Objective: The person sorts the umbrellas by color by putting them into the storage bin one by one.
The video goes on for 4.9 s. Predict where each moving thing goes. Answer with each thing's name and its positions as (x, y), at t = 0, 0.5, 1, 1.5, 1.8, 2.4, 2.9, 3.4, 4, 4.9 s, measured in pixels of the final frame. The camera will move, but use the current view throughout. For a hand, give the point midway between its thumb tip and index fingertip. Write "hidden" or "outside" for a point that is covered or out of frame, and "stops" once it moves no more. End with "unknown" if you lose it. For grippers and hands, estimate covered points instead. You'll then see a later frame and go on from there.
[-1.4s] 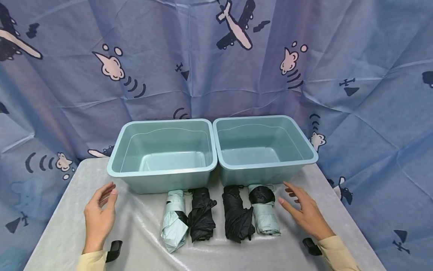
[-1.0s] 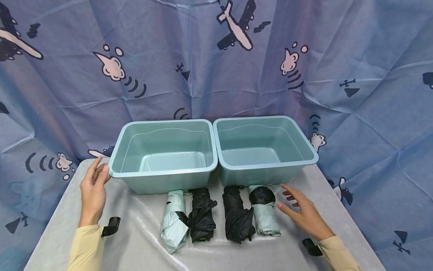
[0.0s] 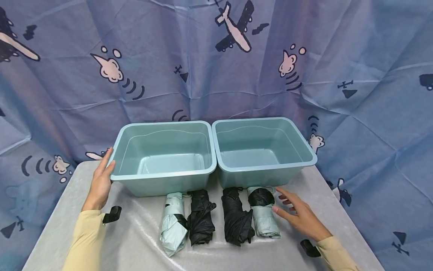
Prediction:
light blue folded umbrella with black band: (264, 212) (264, 212) (262, 211) (265, 210) (272, 205) (261, 190) (221, 165) (190, 149) (164, 140) (148, 145)
right hand: (281, 196) (269, 204) (259, 206) (263, 205) (272, 201) (264, 185) (221, 159) (189, 143) (164, 134) (147, 139)

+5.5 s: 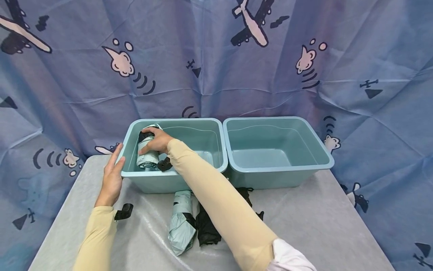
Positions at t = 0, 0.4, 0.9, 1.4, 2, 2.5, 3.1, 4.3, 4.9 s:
light blue folded umbrella with black band: (148, 148) (143, 151) (143, 153) (145, 157) (146, 160) (147, 161) stops
right hand: (148, 142) (144, 145) (142, 145) (141, 147) (142, 151) (142, 152) (145, 138) (195, 161) (243, 188)

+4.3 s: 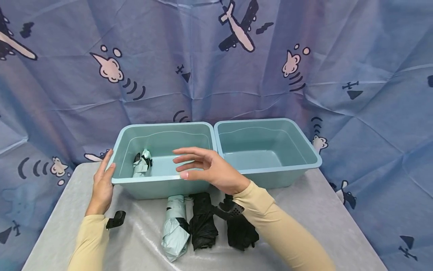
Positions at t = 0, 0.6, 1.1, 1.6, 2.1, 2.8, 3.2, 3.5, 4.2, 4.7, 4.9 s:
black folded umbrella: (240, 224) (240, 224) (240, 224) (240, 224) (242, 222) (243, 221) (254, 222) (264, 209) (267, 149) (258, 136) (254, 136)
right hand: (185, 163) (233, 188) (255, 201) (246, 210) (235, 214) (237, 213) (247, 215) (256, 200) (265, 145) (257, 132) (253, 133)

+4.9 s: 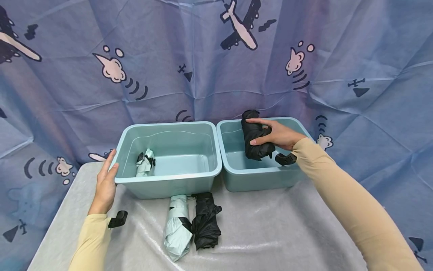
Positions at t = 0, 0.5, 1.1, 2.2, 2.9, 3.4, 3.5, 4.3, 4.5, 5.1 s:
black folded umbrella: (256, 135) (251, 141) (243, 147) (234, 153) (233, 159) stops
right hand: (256, 132) (252, 139) (242, 147) (234, 153) (234, 153) (236, 151) (237, 149) (241, 147) (240, 154) (232, 190)

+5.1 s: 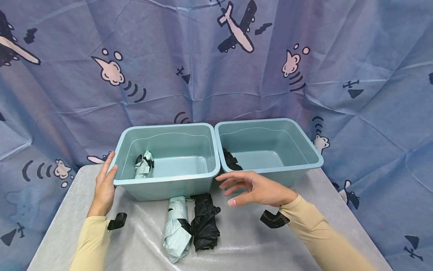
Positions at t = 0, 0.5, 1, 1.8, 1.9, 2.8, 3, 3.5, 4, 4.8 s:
black folded umbrella: (205, 222) (205, 222) (205, 222) (203, 222) (203, 222) (207, 223) (205, 223) (195, 190) (183, 156) (181, 145)
right hand: (230, 191) (216, 210) (207, 214) (203, 221) (204, 221) (207, 219) (206, 219) (195, 186) (182, 152) (181, 142)

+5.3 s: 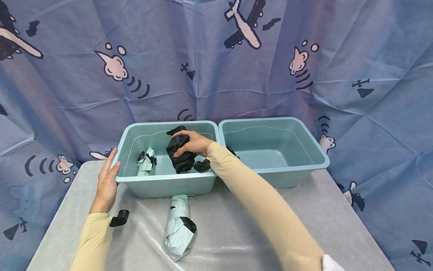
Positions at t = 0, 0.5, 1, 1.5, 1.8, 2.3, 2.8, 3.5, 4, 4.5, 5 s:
black folded umbrella: (181, 150) (167, 156) (158, 157) (149, 162) (153, 163) (157, 164) stops
right hand: (180, 147) (168, 151) (164, 152) (158, 156) (159, 158) (163, 154) (168, 149) (181, 149) (186, 165) (192, 200) (184, 217)

